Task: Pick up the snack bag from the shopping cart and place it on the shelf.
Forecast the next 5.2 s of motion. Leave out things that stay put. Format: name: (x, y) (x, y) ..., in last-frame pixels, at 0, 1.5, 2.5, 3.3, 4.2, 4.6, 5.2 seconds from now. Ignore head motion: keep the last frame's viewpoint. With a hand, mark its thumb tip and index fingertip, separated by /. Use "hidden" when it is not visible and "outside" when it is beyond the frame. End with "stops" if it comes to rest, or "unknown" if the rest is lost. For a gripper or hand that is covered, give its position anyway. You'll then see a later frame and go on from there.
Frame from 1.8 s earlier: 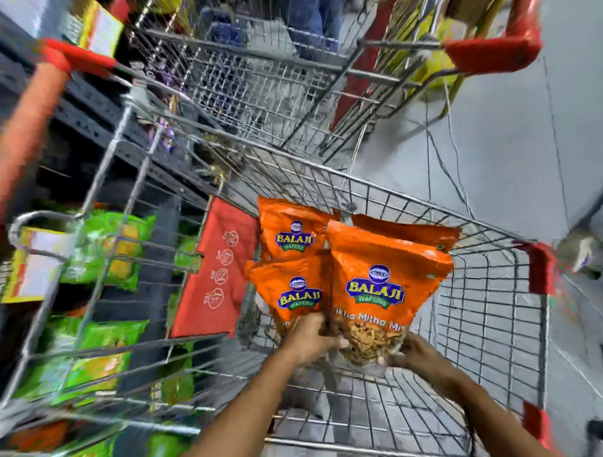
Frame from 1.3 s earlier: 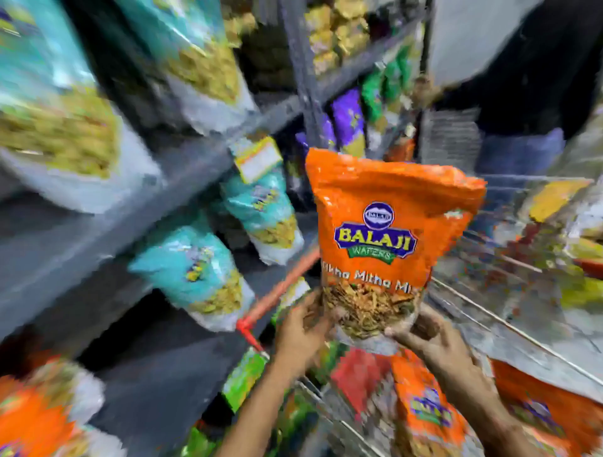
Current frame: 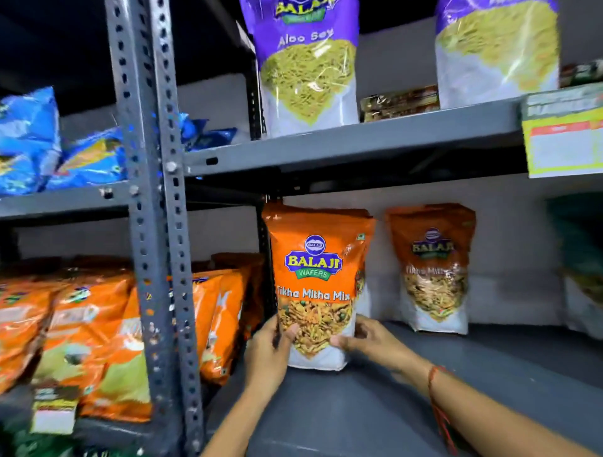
orange Balaji snack bag: hidden hidden hidden hidden outside (468, 276) (461, 283)
left hand: (299, 321)/(297, 317) outside unknown
right hand: (331, 342)/(328, 323) outside unknown

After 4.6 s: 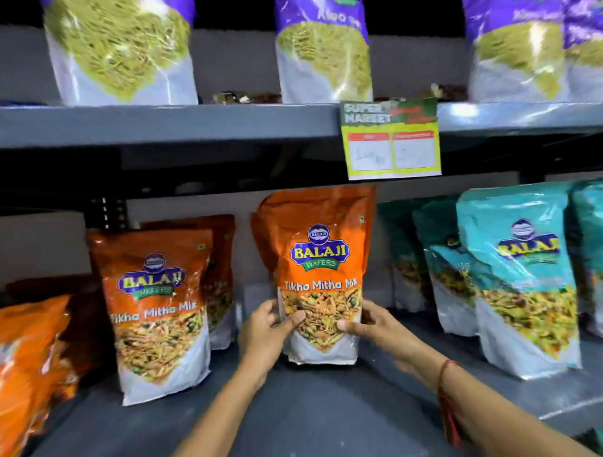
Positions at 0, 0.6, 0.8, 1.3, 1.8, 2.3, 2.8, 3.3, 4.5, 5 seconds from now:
orange Balaji snack bag: (320, 276) (316, 283) (318, 283) (334, 288) stops
orange Balaji snack bag: hidden hidden hidden hidden hidden hidden outside hidden (294, 314) (239, 320)
left hand: (306, 315)/(294, 309) (308, 311)/(293, 316) (309, 311)/(294, 318) (374, 297)/(339, 268) outside unknown
right hand: (336, 327)/(335, 306) (336, 325)/(333, 308) (338, 327)/(335, 307) (379, 301)/(406, 270) outside unknown

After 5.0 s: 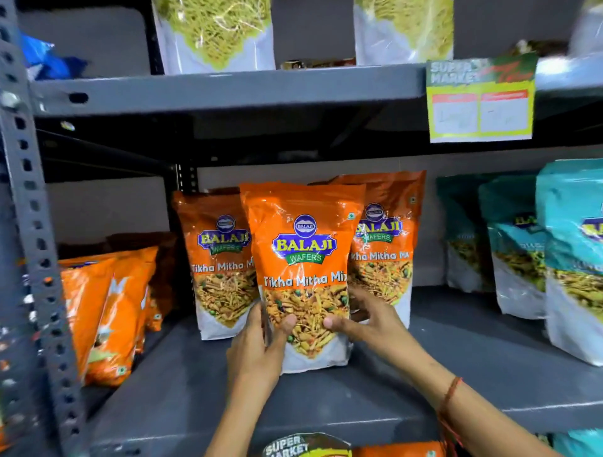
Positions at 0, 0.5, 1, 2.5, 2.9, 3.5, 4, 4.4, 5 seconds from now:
orange Balaji snack bag: hidden hidden hidden hidden outside (592, 227) (518, 269) (503, 273) (520, 269)
left hand: (295, 313)/(277, 297) (360, 302)/(319, 265) outside unknown
right hand: (325, 322)/(327, 296) (393, 298)/(407, 265) outside unknown

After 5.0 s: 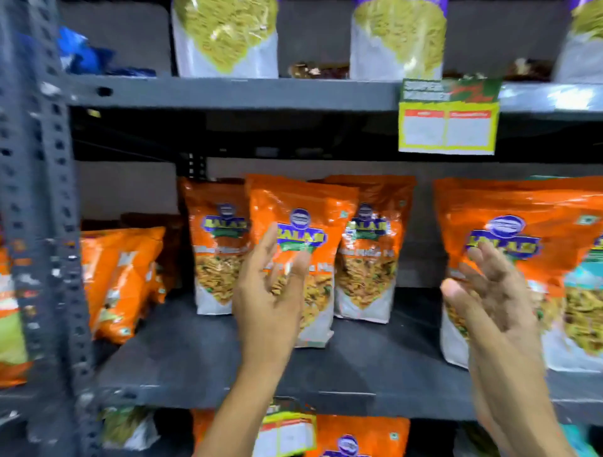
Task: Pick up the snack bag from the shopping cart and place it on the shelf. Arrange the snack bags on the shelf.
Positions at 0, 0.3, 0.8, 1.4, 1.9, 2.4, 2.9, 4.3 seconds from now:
orange Balaji snack bag: (219, 247) (219, 247) (234, 247) (251, 250) (247, 254) stops
orange Balaji snack bag: (301, 259) (301, 259) (301, 259) (301, 259) (301, 259) (294, 265) (270, 259) (221, 270)
left hand: (291, 253)/(268, 225) (163, 250)/(150, 240) (187, 265)/(201, 272) (202, 266)/(215, 270) (194, 261)/(196, 251) (281, 328)/(267, 294) (248, 338)/(235, 291) (273, 305)/(249, 255)
right hand: (438, 289)/(466, 239) (204, 296)/(223, 255) (213, 291)/(212, 278) (212, 288)/(224, 283) (182, 306)/(210, 259) (296, 330)/(308, 291) (269, 347)/(280, 300) (327, 291)/(354, 260)

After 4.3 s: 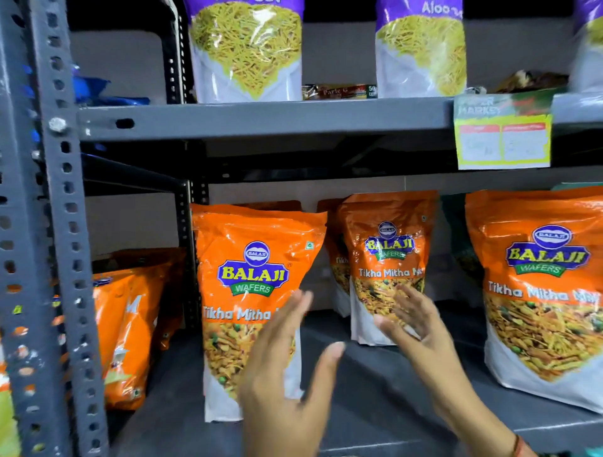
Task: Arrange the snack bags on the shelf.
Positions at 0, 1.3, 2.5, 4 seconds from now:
orange Balaji snack bag: (387, 267) (374, 268) (394, 271) hidden
orange Balaji snack bag: (545, 294) (545, 294) (510, 287) (386, 296)
left hand: (344, 354)/(307, 298) (388, 328)/(352, 307) (535, 373)/(503, 336) (432, 391)/(383, 346)
right hand: (375, 322)/(395, 284) (384, 341)/(402, 298) (564, 396)/(568, 350) (440, 401)/(435, 326)

